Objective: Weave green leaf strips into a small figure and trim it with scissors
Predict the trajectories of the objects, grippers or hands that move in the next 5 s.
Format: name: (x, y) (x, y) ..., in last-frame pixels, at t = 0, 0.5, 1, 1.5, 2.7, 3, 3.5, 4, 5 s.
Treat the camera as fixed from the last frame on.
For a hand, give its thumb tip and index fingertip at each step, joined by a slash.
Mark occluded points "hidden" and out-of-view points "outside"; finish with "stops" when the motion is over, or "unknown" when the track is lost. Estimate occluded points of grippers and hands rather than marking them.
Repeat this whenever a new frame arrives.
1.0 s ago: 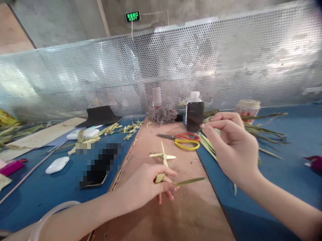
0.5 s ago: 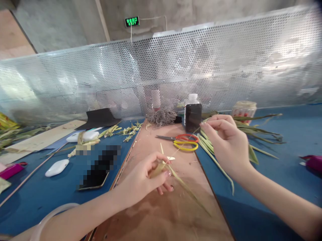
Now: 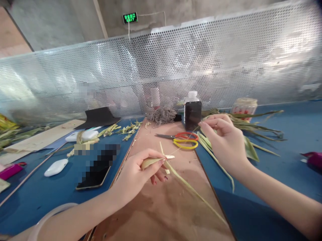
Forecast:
long green leaf strip: (179, 177) (176, 188) (177, 174) (174, 177) (158, 150) (162, 156) (169, 202) (165, 190) (163, 189)
left hand: (163, 160)/(166, 159) (169, 173)/(167, 177) (164, 159)/(167, 164) (167, 161)/(165, 165) (144, 145)/(144, 149) (162, 173)/(163, 156) (181, 185)/(181, 167) (171, 173)/(171, 167) (170, 170)/(171, 178)
right hand: (204, 124)/(203, 129) (225, 110)/(223, 111) unknown

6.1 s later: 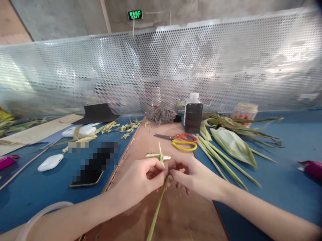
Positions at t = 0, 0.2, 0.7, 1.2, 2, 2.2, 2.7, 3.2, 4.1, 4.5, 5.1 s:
long green leaf strip: (162, 192) (163, 192) (163, 192) (162, 193) (165, 192) (165, 192) (151, 194) (152, 195) (154, 194) stops
left hand: (168, 173)/(166, 180) (169, 173)/(166, 176) (167, 177)/(168, 162) (170, 176)/(169, 158) (170, 182)/(170, 163) (169, 183)/(171, 172) (164, 174)/(172, 168) (167, 175)/(178, 167) (167, 177)/(179, 167) stops
right hand: (174, 176)/(169, 178) (174, 176)/(170, 177) (172, 174)/(172, 178) (174, 170)/(170, 174) (174, 163)/(174, 171) (174, 162)/(174, 170) (178, 158)/(177, 167) (176, 158)/(175, 166) (178, 157)/(177, 167) (178, 159)/(175, 166) (176, 159)/(176, 168)

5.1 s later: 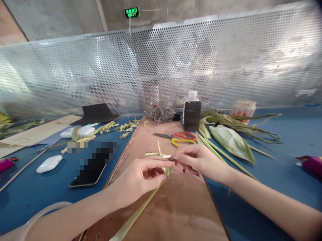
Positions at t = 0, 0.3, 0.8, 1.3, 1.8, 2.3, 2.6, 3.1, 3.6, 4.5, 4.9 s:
long green leaf strip: (154, 193) (154, 191) (152, 193) (156, 192) (157, 192) (156, 192) (153, 192) (156, 188) (155, 186) (153, 189) (150, 190)
left hand: (165, 177)/(176, 167) (164, 177)/(172, 166) (165, 176)/(175, 168) (167, 178)/(175, 168) (166, 179)/(173, 167) (165, 176)/(168, 172) (163, 175)/(168, 166) (165, 172)/(172, 163) (164, 172)/(170, 162) (163, 173)/(171, 164) (161, 172)/(168, 166)
right hand: (174, 157)/(175, 167) (172, 160)/(172, 165) (172, 163)/(173, 166) (177, 158)/(177, 167) (176, 158)/(177, 165) (176, 161)/(172, 164) (175, 157)/(175, 164) (178, 162)/(171, 160) (176, 157)/(170, 158) (173, 158)/(174, 163) (175, 159)/(171, 163)

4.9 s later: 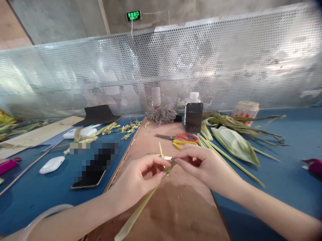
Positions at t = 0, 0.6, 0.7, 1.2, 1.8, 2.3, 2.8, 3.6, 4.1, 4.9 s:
long green leaf strip: (152, 192) (147, 199) (146, 199) (146, 200) (142, 206) (144, 203) (143, 206) (171, 173) stops
left hand: (163, 174)/(170, 168) (164, 175)/(173, 170) (163, 174)/(171, 166) (165, 177)/(170, 162) (164, 178)/(173, 169) (165, 176)/(173, 163) (167, 180)/(168, 163) (166, 179)/(171, 167) (165, 178)/(173, 172) (167, 178)/(167, 161)
right hand: (177, 161)/(173, 165) (177, 163)/(175, 167) (178, 162)/(174, 165) (180, 163)/(174, 168) (176, 166)/(177, 171) (175, 163)/(176, 169) (175, 165)/(174, 168) (174, 168)/(173, 172) (172, 171)/(174, 171) (173, 167)/(172, 171)

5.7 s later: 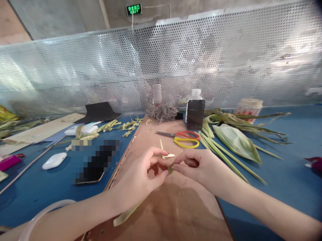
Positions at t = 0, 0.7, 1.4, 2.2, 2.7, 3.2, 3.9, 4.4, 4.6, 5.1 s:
long green leaf strip: (170, 169) (168, 172) (171, 169) (163, 189) (158, 191) (169, 169) (169, 172) (163, 174) (163, 173) (168, 171)
left hand: (168, 173)/(167, 158) (167, 176)/(178, 172) (167, 171)/(172, 165) (170, 171)/(171, 158) (166, 170)/(168, 160) (165, 172)/(166, 154) (168, 178)/(170, 157) (165, 175)/(171, 166) (164, 173)/(171, 161) (165, 173)/(171, 158)
right hand: (174, 166)/(172, 170) (175, 171)/(176, 172) (173, 164)/(172, 169) (178, 163)/(174, 167) (176, 165)/(173, 169) (177, 166)/(168, 167) (177, 166)/(174, 168) (173, 166)/(173, 168) (173, 166)/(165, 169) (173, 168)/(170, 170)

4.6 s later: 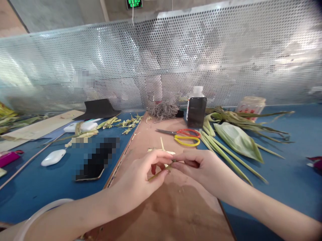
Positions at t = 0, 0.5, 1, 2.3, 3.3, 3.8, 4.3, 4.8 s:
long green leaf strip: (164, 171) (169, 169) (162, 173) (164, 171) (168, 168) (171, 167) (169, 170) (170, 172)
left hand: (165, 171)/(172, 159) (166, 171)/(171, 156) (165, 172)/(178, 166) (168, 172)/(172, 167) (166, 168)/(179, 166) (166, 168)/(173, 165) (166, 171)/(172, 172) (167, 171)/(179, 169)
right hand: (174, 164)/(166, 167) (174, 166)/(171, 168) (173, 168)/(178, 172) (170, 170)/(169, 173) (171, 173)/(173, 171) (169, 172)/(176, 171) (171, 172)/(179, 172) (171, 174)/(178, 174)

